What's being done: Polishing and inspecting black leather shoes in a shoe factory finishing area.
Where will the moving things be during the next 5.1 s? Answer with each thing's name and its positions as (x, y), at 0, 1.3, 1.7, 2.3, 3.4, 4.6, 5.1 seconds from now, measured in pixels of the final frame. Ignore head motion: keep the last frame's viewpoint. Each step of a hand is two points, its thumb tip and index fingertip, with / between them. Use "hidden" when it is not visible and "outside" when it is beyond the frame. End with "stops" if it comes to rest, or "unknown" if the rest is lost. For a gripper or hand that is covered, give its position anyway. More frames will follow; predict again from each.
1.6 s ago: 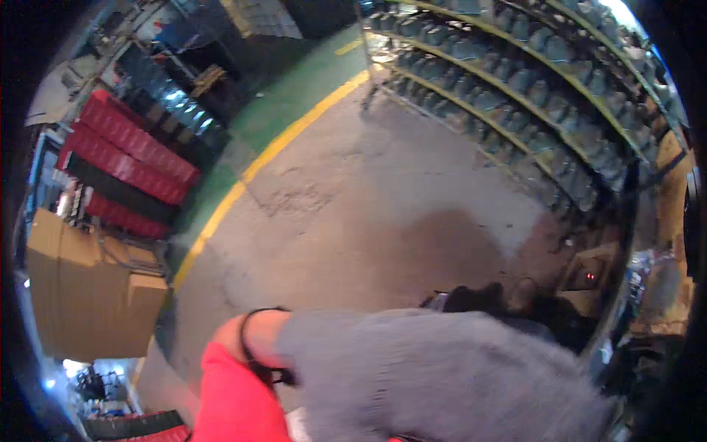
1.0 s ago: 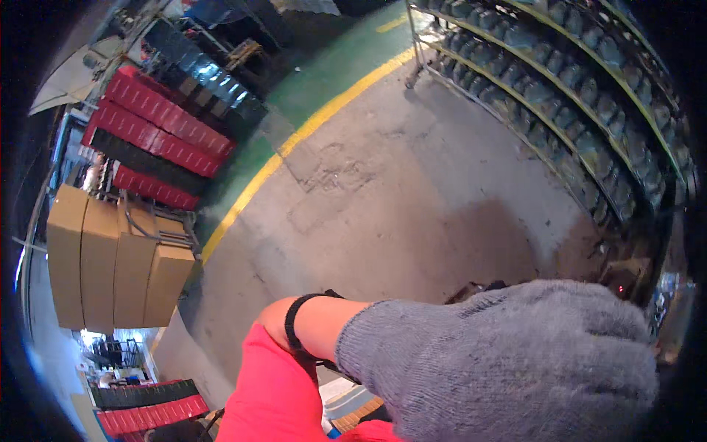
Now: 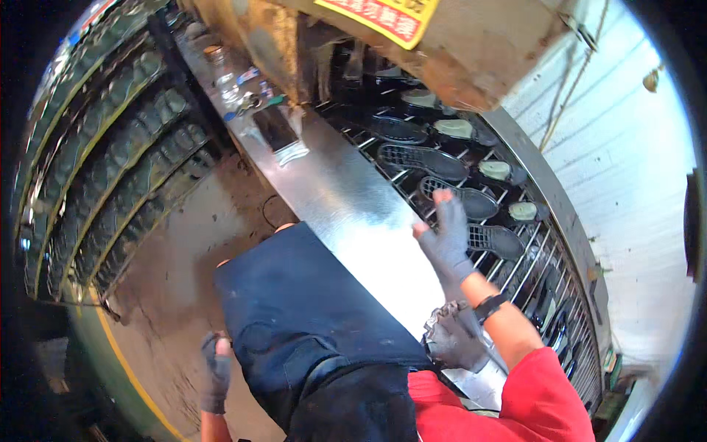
black rubber sole: (493, 240) (493, 240) (493, 240) (310, 303) (300, 271) (344, 278) (328, 289)
glossy black loafer on green last: (527, 211) (505, 242) (316, 325) (361, 314) (280, 370) (324, 350) (306, 336)
left hand: (227, 346)/(224, 335) (256, 297)/(256, 277) (294, 267)/(299, 231) (283, 260)/(291, 241) (311, 360)/(281, 277) (316, 348)/(287, 279) (295, 306)/(300, 285)
right hand: (417, 231)/(434, 196) (513, 239)/(506, 234) (390, 325)/(362, 296) (398, 277)/(361, 293) (345, 317)/(320, 330) (369, 297)/(356, 249) (334, 338)/(322, 285)

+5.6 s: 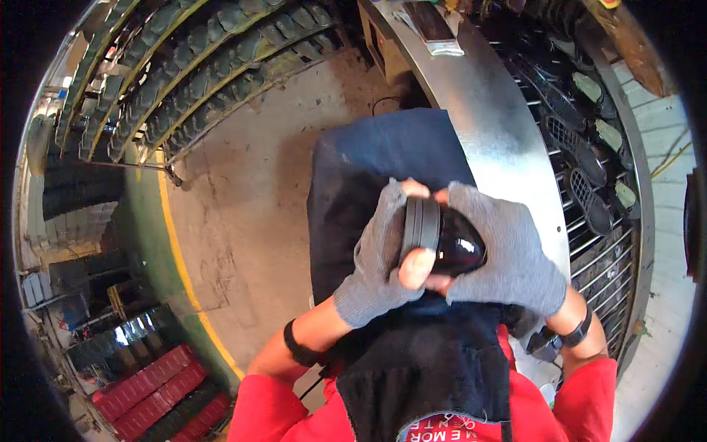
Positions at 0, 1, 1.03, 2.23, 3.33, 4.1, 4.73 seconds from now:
black rubber sole: (419, 232) (413, 265) (407, 252) (412, 168) (408, 244) hidden hidden
glossy black loafer on green last: (456, 241) (446, 268) (445, 251) (397, 221) (432, 216) hidden hidden
left hand: (434, 255)/(420, 198) (381, 186)/(420, 219) (377, 179)/(416, 212) (323, 203)/(386, 175) (393, 131)/(400, 120) (424, 192)/(434, 192) (473, 370)/(503, 325)
right hand: (430, 283)/(445, 204) (432, 288)/(442, 214) (459, 254)/(443, 208) (399, 252)/(428, 151) (450, 256)/(441, 222) (602, 306)/(610, 298) (579, 225)/(594, 196)

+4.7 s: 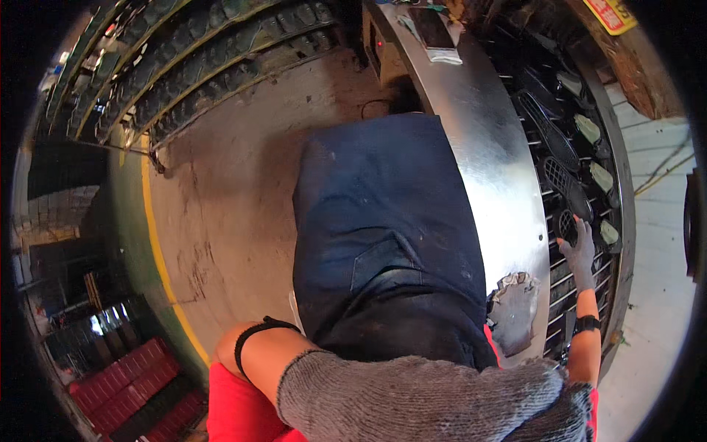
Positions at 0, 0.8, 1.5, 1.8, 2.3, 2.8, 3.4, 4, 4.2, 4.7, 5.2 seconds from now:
black rubber sole: (567, 229) (380, 209) (418, 207) (418, 207) (409, 191) (396, 182) (391, 182) (351, 192) (393, 180) (433, 205) (417, 250)
glossy black loafer on green last: (609, 234) (603, 240) (518, 225) (453, 248) (489, 228) (433, 235) (433, 249) (406, 271) (434, 247) (475, 222) (488, 263)
left hand: (469, 375)/(497, 333) (397, 206)/(401, 200) (465, 168)/(459, 139) (402, 153)/(440, 137) (406, 115)/(424, 110) (378, 118)/(436, 117) (444, 250)/(431, 149) (362, 312)/(301, 148) (335, 294)/(333, 146) (432, 189)/(436, 165) (437, 281)/(429, 214)
right hand: (561, 242)/(579, 215) (616, 231)/(603, 231) (528, 280)/(502, 227) (488, 236)/(434, 230) (520, 219)/(461, 223) (467, 212)/(422, 209) (463, 225)/(418, 230) (456, 268)/(417, 248) (505, 236)/(461, 228) (455, 256)/(459, 189) (433, 304)/(450, 228)

